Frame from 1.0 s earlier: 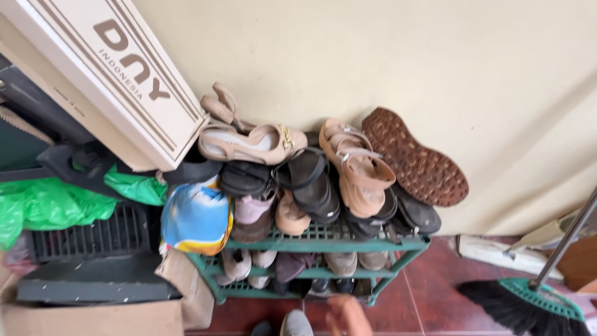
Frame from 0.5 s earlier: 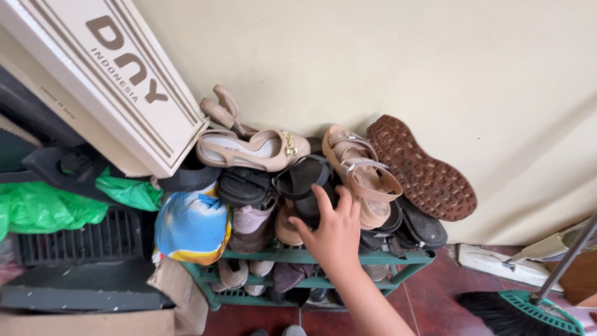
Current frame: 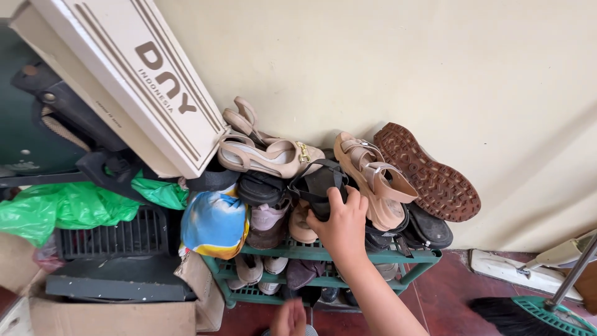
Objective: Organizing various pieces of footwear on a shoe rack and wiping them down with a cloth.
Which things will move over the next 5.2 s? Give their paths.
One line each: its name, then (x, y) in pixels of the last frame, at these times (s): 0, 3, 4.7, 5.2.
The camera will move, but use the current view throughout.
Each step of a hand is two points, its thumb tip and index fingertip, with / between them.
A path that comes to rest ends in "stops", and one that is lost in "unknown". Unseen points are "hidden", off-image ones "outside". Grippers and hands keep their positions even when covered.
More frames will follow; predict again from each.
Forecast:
black ankle-strap sandal: (322, 187) outside hidden hidden
tan strappy platform sandal: (373, 180) (364, 187) outside outside
left hand: (301, 304)/(297, 293) (335, 324)/(334, 313) (313, 328)/(310, 318) (342, 311)/(339, 302)
right hand: (312, 214)/(331, 192) (371, 231)/(403, 212) unknown

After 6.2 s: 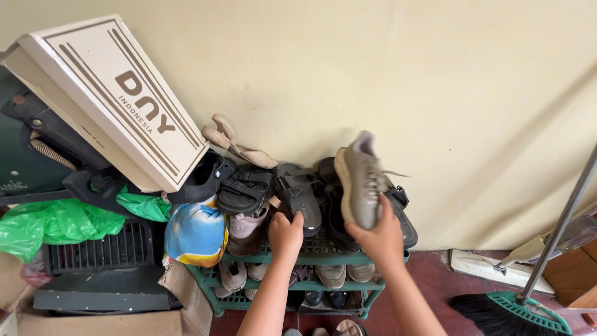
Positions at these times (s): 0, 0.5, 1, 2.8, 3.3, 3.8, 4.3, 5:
grey sneaker with brown sole: (360, 182) (482, 212) (494, 248) hidden hidden hidden outside outside
black slide sandal: (298, 198) (372, 148) (408, 200) outside outside hidden hidden hidden
black thin-strap sandal: (335, 236) (335, 236) (335, 236) (335, 236) (335, 236) (335, 236) (320, 207) (319, 260)
black thick-soled strap sandal: (332, 191) (332, 191) (332, 191) (332, 191) (332, 191) (332, 191) (331, 188) (344, 233)
left hand: (300, 212)/(287, 220) (362, 207)/(351, 206) (392, 252)/(379, 241) unknown
right hand: (350, 226)/(383, 194) (456, 241)/(463, 236) (441, 274)/(467, 266) unknown

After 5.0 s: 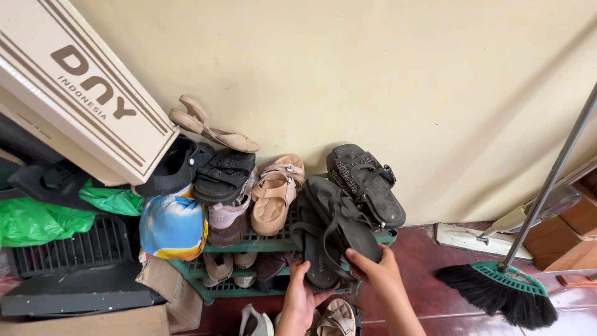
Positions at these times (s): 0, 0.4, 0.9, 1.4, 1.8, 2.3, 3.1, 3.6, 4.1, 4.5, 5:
black thin-strap sandal: (315, 245) (314, 244) (308, 248) (438, 240) (571, 286) (513, 278) (496, 302) (371, 309) (285, 314) stops
black thick-soled strap sandal: (343, 219) (339, 218) (343, 224) (524, 279) outside (572, 318) (521, 325) (410, 324) (323, 324) stops
left hand: (304, 262)/(311, 260) (297, 257)/(326, 258) (290, 258)/(321, 259) (431, 295)/(405, 262) (557, 324)/(528, 302) (500, 318)/(489, 301) outside/(465, 313) unknown
right hand: (356, 248)/(371, 242) (378, 232)/(347, 241) (376, 234)/(349, 234) (532, 324)/(536, 300) outside outside outside unknown

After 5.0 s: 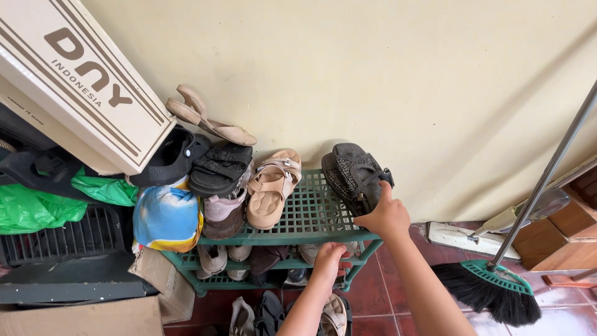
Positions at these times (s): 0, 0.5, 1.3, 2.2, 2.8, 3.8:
black studded slide sandal: (360, 177) (373, 225) outside (460, 315) outside (483, 314)
black studded slide sandal: (341, 185) (350, 231) (485, 287) (427, 297) (442, 317) (457, 319)
left hand: (341, 246)/(344, 247) (347, 239)/(360, 239) outside/(509, 279) (458, 329)/(462, 319) (446, 309)/(479, 332) outside/(469, 326)
right hand: (357, 223)/(385, 181) (384, 284)/(403, 247) outside outside outside outside

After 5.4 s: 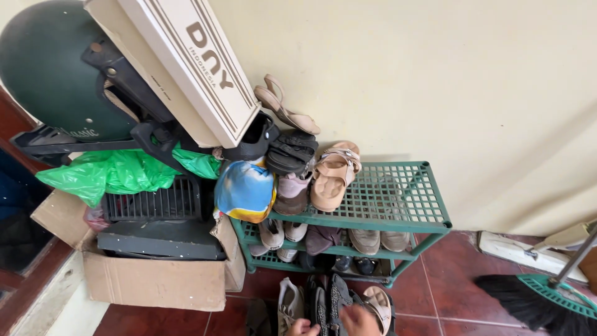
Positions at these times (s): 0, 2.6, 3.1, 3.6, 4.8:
black rubber clog: (252, 138) (252, 138) (252, 138) (252, 138) (275, 173)
beige slingback shoe with gold chain: (285, 108) (285, 108) (285, 108) (285, 108) (325, 188)

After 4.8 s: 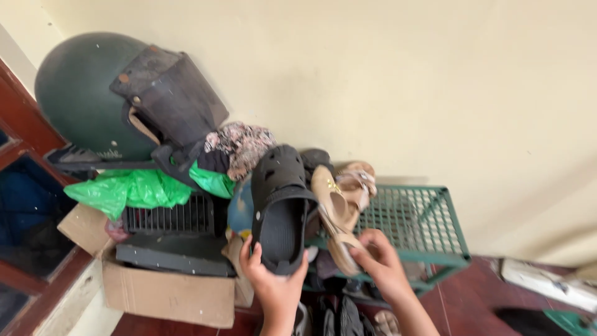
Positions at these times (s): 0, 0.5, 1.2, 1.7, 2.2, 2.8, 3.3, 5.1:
black rubber clog: (282, 207) (283, 215) (280, 212) (441, 288) outside outside outside hidden
beige slingback shoe with gold chain: (336, 219) (323, 237) (328, 236) outside outside outside outside hidden
left hand: (303, 252)/(256, 243) (285, 257)/(267, 245) (266, 240)/(303, 224) outside/(404, 289) outside outside outside unknown
right hand: (359, 250)/(366, 252) (331, 278)/(328, 257) (317, 300)/(344, 261) outside outside outside outside unknown

